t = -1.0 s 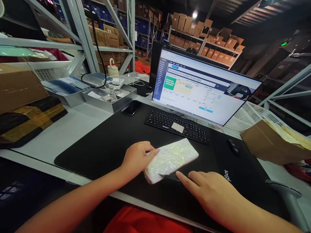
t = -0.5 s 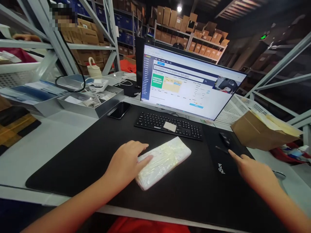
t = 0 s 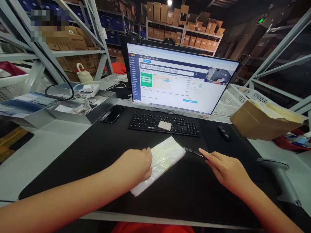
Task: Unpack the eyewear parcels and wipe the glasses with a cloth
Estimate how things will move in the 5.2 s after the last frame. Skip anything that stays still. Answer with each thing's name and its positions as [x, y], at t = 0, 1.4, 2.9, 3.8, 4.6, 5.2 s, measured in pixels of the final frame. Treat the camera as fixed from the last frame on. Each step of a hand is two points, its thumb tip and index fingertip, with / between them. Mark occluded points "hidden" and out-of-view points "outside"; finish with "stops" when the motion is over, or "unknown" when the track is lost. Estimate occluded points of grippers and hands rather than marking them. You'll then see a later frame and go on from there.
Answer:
white plastic parcel wrapper: [159, 164] [157, 160] [164, 163] [166, 164] [167, 165] [170, 166]
black utility knife: [197, 153] [204, 154] [180, 150] [205, 126] [189, 144] [190, 144]
left hand: [147, 167]/[149, 151] [152, 147]/[158, 146] [162, 147]/[163, 149] [164, 148]/[163, 153] [167, 144]/[166, 151] [173, 144]/[168, 153]
right hand: [210, 160]/[200, 149] [219, 164]/[209, 150] [195, 147]/[187, 145] [210, 129]/[206, 128] [200, 142]/[196, 141] [203, 138]/[198, 138]

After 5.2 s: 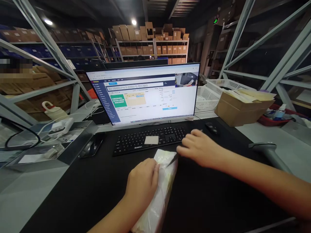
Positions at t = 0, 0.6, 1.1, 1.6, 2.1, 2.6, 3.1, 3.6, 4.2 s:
white plastic parcel wrapper: [158, 192] [160, 191] [160, 193] [162, 193] [161, 193] [164, 194] [133, 201] [126, 227] [125, 218]
black utility knife: [175, 157] [177, 158] [183, 152] [193, 154] [193, 134] [190, 150] [195, 163] [178, 208] [174, 205]
left hand: [156, 165]/[155, 175] [158, 164]/[156, 176] [159, 166]/[157, 175] [160, 165]/[159, 172] [157, 164]/[158, 173] [162, 170]/[163, 177] [138, 179]/[140, 186] [144, 219]/[159, 211] [152, 208]/[148, 214]
right hand: [186, 147]/[182, 147] [191, 149]/[186, 149] [194, 145]/[190, 145] [203, 148]/[199, 148] [204, 133]/[198, 134] [200, 144]/[194, 145] [204, 161]/[195, 156] [189, 187]/[175, 190] [183, 195]/[171, 195]

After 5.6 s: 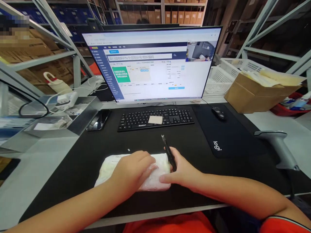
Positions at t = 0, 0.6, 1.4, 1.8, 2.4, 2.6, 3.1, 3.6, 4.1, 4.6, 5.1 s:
white plastic parcel wrapper: [134, 173] [138, 171] [132, 180] [114, 187] [131, 187] [126, 184] [122, 187] [121, 186] [107, 192] [119, 185] [126, 183]
black utility knife: [170, 155] [171, 154] [162, 144] [149, 124] [151, 170] [152, 172] [164, 163] [168, 154] [136, 141] [145, 136] [156, 137]
silver box sleeve with glasses print: hidden hidden hidden hidden hidden hidden [128, 183] [119, 193] [102, 201] [113, 193] [121, 192]
left hand: [154, 164]/[154, 164] [156, 154]/[155, 157] [136, 168]/[147, 156] [101, 171]/[102, 144] [137, 174]/[138, 165] [143, 200]/[142, 190] [92, 189]/[104, 204] [92, 189]/[91, 205] outside/[88, 214] outside/[114, 230] [111, 232]/outside
right hand: [161, 176]/[164, 150] [158, 177]/[164, 149] [158, 163]/[156, 139] [140, 139]/[143, 127] [140, 217]/[143, 152] [141, 218]/[142, 155] [148, 201]/[152, 172] [157, 175]/[162, 168] [127, 163]/[129, 150] [142, 154]/[141, 144] [152, 154]/[153, 143]

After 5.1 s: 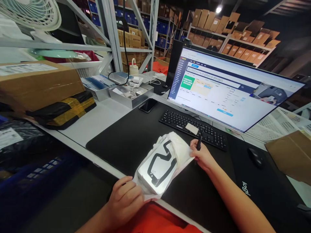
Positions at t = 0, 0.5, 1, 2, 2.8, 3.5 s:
white plastic parcel wrapper: [164, 163] [164, 158] [164, 153] [177, 142] [182, 144] [181, 146]
black utility knife: [199, 142] [220, 150] [233, 144] hidden hidden hidden
silver box sleeve with glasses print: [159, 167] [160, 156] [160, 146] [190, 152] [182, 168] hidden
right hand: [190, 154]/[193, 146] [218, 156]/[218, 147] [233, 149]/[232, 141] [177, 158]/[200, 128] [175, 157]/[205, 132] [185, 164]/[204, 146]

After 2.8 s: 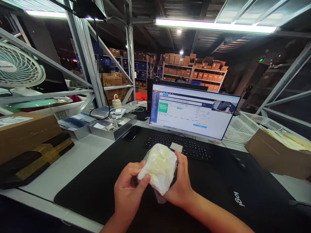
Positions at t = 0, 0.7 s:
left hand: [148, 174]/[146, 176] [171, 196]/[175, 187]
right hand: [156, 185]/[177, 151] [172, 190]/[186, 164]

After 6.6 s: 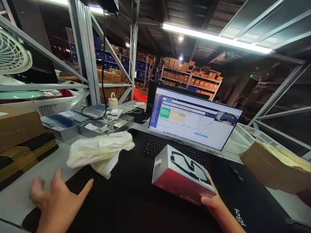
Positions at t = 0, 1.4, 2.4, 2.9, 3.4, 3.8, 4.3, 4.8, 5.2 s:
silver box sleeve with glasses print: [184, 175] [176, 187] [174, 187] [132, 186] [130, 160] [147, 156] [130, 157] [132, 155] [132, 155]
silver inner box tray: hidden hidden hidden [189, 187] [192, 186] [190, 184] [196, 186] [185, 216] [189, 219]
right hand: [203, 198]/[199, 167] [194, 210]/[196, 174] [203, 185]/[208, 194] [212, 189]/[218, 195] [217, 209]/[212, 169] [201, 197]/[203, 172] [210, 202]/[217, 176] unknown

